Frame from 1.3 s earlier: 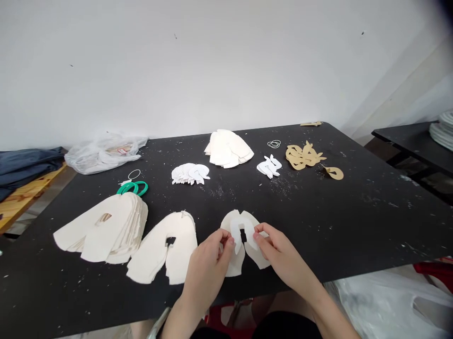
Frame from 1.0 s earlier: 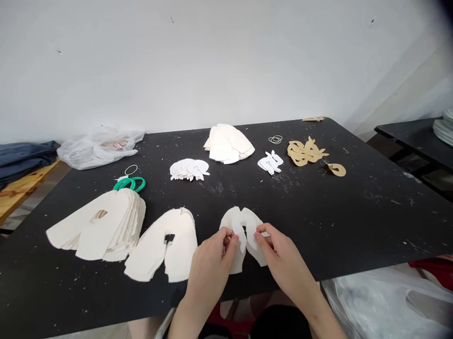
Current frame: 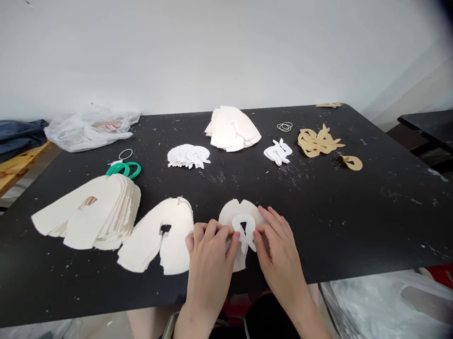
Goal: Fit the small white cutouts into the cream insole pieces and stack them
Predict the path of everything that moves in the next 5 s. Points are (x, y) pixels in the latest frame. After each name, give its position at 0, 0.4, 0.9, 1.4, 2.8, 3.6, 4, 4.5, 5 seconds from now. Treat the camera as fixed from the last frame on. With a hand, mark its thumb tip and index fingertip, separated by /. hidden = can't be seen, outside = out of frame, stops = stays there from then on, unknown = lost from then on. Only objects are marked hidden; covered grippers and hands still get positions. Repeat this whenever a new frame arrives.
left hand: (237, 234)/(237, 243) (238, 235)/(237, 244) (238, 236)/(237, 246) (239, 236)/(237, 248) (239, 239)/(239, 251) (239, 238)/(237, 252) stops
right hand: (258, 234)/(254, 240) (259, 233)/(255, 239) (259, 234)/(256, 238) (260, 234)/(257, 240) (260, 236)/(257, 243) (259, 235)/(257, 244) (258, 237)/(259, 245) (260, 237)/(262, 248) (258, 238)/(263, 249)

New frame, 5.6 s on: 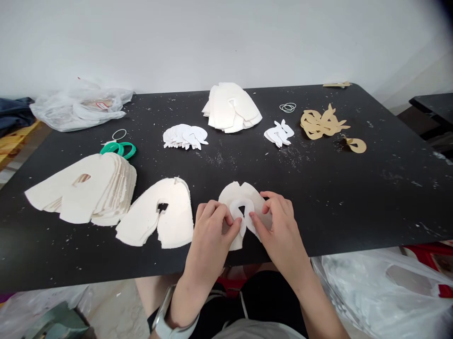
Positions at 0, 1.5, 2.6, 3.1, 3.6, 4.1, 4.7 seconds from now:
cream insole piece: (240, 209) (240, 205) (240, 244) (252, 199) (248, 194) (245, 189) (249, 188)
small white horseshoe cutout: (242, 210) (240, 210) (240, 237) hidden hidden hidden hidden
left hand: (236, 219)/(232, 229) (239, 224)/(242, 196) (186, 233)/(188, 204) (235, 222)/(237, 206) (247, 217)/(237, 206) (248, 216)/(236, 192) (236, 192)/(239, 188)
right hand: (257, 213)/(264, 220) (253, 225)/(244, 198) (260, 267)/(244, 259) (288, 216)/(281, 190) (258, 215)/(255, 209) (252, 211)/(249, 204) (258, 208)/(250, 203)

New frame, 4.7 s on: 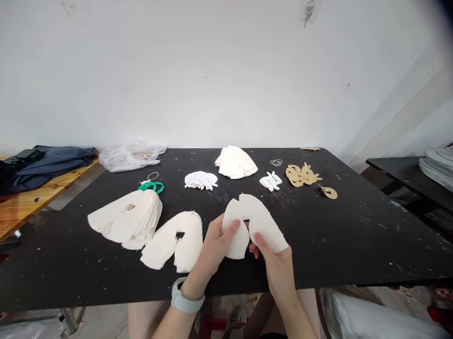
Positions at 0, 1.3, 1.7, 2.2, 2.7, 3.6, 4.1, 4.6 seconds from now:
cream insole piece: (250, 219) (244, 214) (244, 214) (242, 213) (242, 214) stops
left hand: (241, 219)/(243, 219) (239, 214)/(238, 212) (239, 214)/(238, 213) (239, 212)/(238, 215) (239, 211)/(239, 215) (242, 218)/(236, 213) (239, 214)/(238, 211) (235, 210)/(234, 224)
right hand: (257, 234)/(251, 233) (244, 215)/(243, 216) (245, 214)/(249, 220) (244, 213)/(256, 221) (245, 214)/(258, 221) (243, 218)/(248, 223) (249, 203)/(248, 211) (246, 205)/(249, 215)

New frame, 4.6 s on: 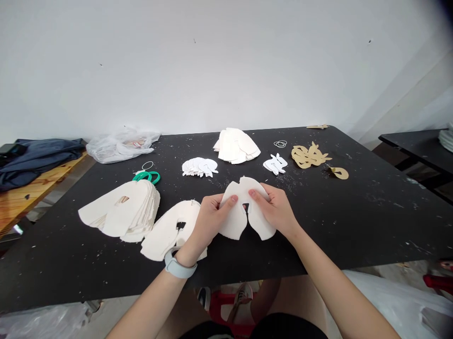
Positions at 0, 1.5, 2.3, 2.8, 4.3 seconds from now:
cream insole piece: (246, 203) (245, 211) (219, 229) (223, 158) (238, 143)
small white horseshoe cutout: hidden (243, 203) (234, 170) (229, 153) hidden
left hand: (237, 196)/(236, 211) (234, 197)/(234, 201) (223, 209)/(221, 207) (198, 163)/(217, 165) (225, 200)/(231, 204)
right hand: (250, 191)/(253, 201) (253, 194)/(247, 201) (235, 223)/(223, 223) (237, 147)/(238, 151) (325, 155)/(321, 149)

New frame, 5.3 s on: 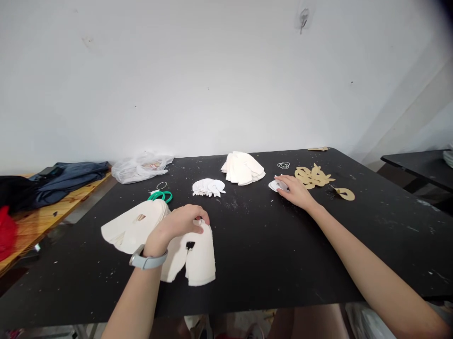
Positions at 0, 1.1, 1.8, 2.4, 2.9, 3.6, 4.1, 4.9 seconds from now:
cream insole piece: (193, 244) (256, 243) stops
small white horseshoe cutout: (276, 186) (273, 187) (244, 210) (242, 209) (244, 214) (244, 213) (251, 210) (248, 225)
brown backing paper: hidden hidden (246, 204) (246, 204) (249, 205) (258, 201) (293, 175) (306, 177)
left hand: (202, 229)/(208, 227) (251, 223)/(258, 218) (249, 218)/(250, 226) (246, 217)/(245, 225) (243, 216)/(242, 227) (237, 215)/(236, 223) (239, 215)/(241, 226) (244, 220)/(249, 225)
right hand: (279, 189)/(274, 180) (278, 183)/(277, 183) (258, 217)/(253, 218) (251, 220)/(249, 221) (249, 216)/(250, 222) (262, 198)/(264, 204) (298, 175)/(298, 179) (272, 193)/(267, 195)

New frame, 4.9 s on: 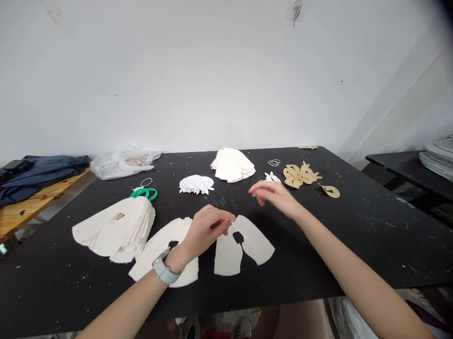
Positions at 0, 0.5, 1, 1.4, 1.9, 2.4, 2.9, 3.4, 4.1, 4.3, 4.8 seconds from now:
small white horseshoe cutout: (232, 224) (238, 244) (231, 235) (228, 231) (228, 230) (229, 213) (234, 197) (237, 206) (241, 236) stops
left hand: (229, 218)/(234, 223) (224, 224)/(232, 230) (218, 217)/(223, 223) (216, 213)/(220, 219) (214, 214)/(220, 217) (212, 204)/(218, 200) (226, 206)/(225, 210) (232, 215)/(230, 224) (234, 241)/(232, 257) stops
right hand: (259, 191)/(254, 193) (245, 226)/(245, 230) (243, 234)/(242, 237) (239, 233)/(239, 236) (237, 232)/(239, 237) (240, 213)/(245, 218) (245, 201)/(248, 208) (246, 211)/(252, 220) (254, 237)/(253, 246) stops

